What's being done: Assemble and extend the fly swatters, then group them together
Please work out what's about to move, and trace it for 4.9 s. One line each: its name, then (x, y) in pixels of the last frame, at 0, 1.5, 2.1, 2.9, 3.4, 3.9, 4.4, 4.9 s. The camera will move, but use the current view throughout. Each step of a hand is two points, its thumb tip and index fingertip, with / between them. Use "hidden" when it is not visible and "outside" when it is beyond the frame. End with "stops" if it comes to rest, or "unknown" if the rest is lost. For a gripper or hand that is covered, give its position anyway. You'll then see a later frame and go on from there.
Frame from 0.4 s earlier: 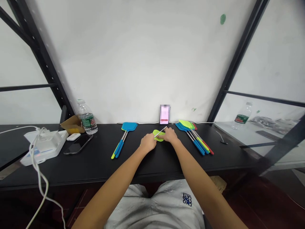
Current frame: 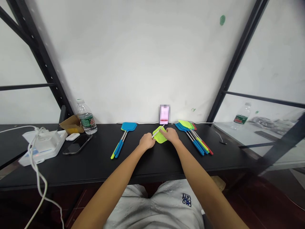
lime green swatter head: (160, 135) (178, 120) (178, 118) (171, 119) (165, 118) (185, 121) stops
telescopic rod with lime green grip: (155, 135) (160, 130) (162, 131) (159, 131) (156, 130) (164, 130) stops
left hand: (155, 140)/(152, 140) (158, 134)/(158, 139) (158, 135)/(158, 139) (157, 134)/(158, 138) (157, 131)/(157, 136) (146, 138)/(144, 136) (153, 136)/(153, 137) (157, 137)/(157, 138)
right hand: (160, 131)/(166, 135) (172, 120)/(174, 120) (172, 120)/(172, 122) (164, 123)/(164, 125) (157, 126)/(157, 131) (175, 122)/(174, 126) unknown

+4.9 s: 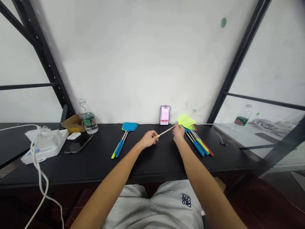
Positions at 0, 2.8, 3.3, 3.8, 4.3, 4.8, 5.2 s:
lime green swatter head: (186, 122) (175, 118) (176, 120) (176, 119) (175, 117) (173, 118) (170, 114)
telescopic rod with lime green grip: (164, 132) (159, 131) (160, 131) (157, 136) (158, 134) (159, 133) (159, 139)
left hand: (158, 137)/(157, 138) (158, 134)/(157, 137) (159, 134)/(158, 137) (160, 132)/(158, 139) (161, 133)/(157, 139) (160, 135)/(158, 140) (158, 129)/(158, 136)
right hand: (175, 122)/(175, 127) (163, 124)/(161, 130) (165, 123)/(161, 129) unknown

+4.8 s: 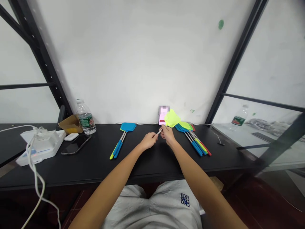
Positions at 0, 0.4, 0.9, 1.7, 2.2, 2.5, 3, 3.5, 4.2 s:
lime green swatter head: (172, 118) (169, 115) (187, 119) (184, 124) stops
telescopic rod with lime green grip: (158, 133) (158, 139) (196, 139) stops
blue swatter head: (128, 127) (128, 127) (128, 127) (128, 127) (128, 127) (129, 127) (131, 125) (142, 121) (160, 126)
telescopic metal rod of blue swatter: (124, 136) (124, 136) (124, 136) (124, 136) hidden hidden hidden (136, 132) (152, 132)
blue handle grip: (118, 149) (118, 149) (118, 149) (118, 149) (118, 149) (121, 150) (126, 151) (131, 152) hidden
left hand: (159, 135)/(157, 140) (158, 130)/(157, 136) (155, 134)/(154, 138) (155, 136)/(155, 139) (134, 132)/(132, 128) (126, 133)/(124, 131) (127, 133)/(126, 131) (140, 130)/(139, 134) (152, 134)/(152, 139)
right hand: (161, 123)/(161, 130) (161, 123)/(161, 130) (187, 125)/(191, 131) (186, 131)/(190, 131) (158, 133)/(160, 135) (152, 135)/(153, 137) (154, 133)/(156, 138) (154, 133)/(156, 138) (155, 127)/(155, 133)

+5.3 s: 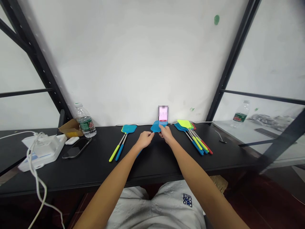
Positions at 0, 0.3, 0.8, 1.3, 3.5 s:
blue swatter head: (159, 126) (160, 125) (161, 124) hidden (163, 137)
telescopic metal rod of blue swatter: (152, 134) (149, 138) (150, 139) (149, 139) (164, 131)
right hand: (158, 125)/(160, 129) (162, 122)/(165, 126) (165, 120)/(165, 123) unknown

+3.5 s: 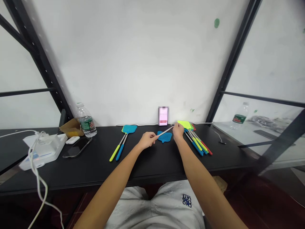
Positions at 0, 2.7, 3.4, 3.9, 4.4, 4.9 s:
telescopic metal rod of blue swatter: (165, 131) (157, 131) (155, 131) (152, 132) (144, 131) (141, 126)
left hand: (159, 136)/(156, 141) (150, 133)/(149, 134) (153, 135)/(151, 138) (151, 135)/(150, 137) (145, 126)/(146, 131) (140, 123)/(143, 127)

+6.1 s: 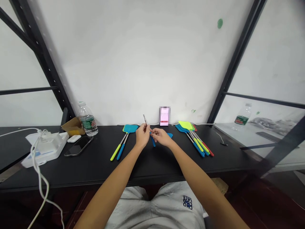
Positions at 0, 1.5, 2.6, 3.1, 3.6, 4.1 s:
blue swatter head: (168, 136) (161, 138) (175, 125) (174, 124) (172, 122) (170, 123)
telescopic metal rod of blue swatter: (147, 126) (149, 124) (161, 134) (161, 133) (159, 131) (157, 132)
left hand: (149, 125)/(149, 129) (150, 128)/(150, 133) (156, 138)/(155, 141) (157, 138)/(155, 142) (155, 136)/(155, 140) (153, 136)/(153, 139)
right hand: (150, 135)/(151, 136) (162, 136)/(165, 133) (184, 123)/(182, 122) (181, 122)/(181, 122) (172, 120)/(174, 123) (170, 122)/(172, 124)

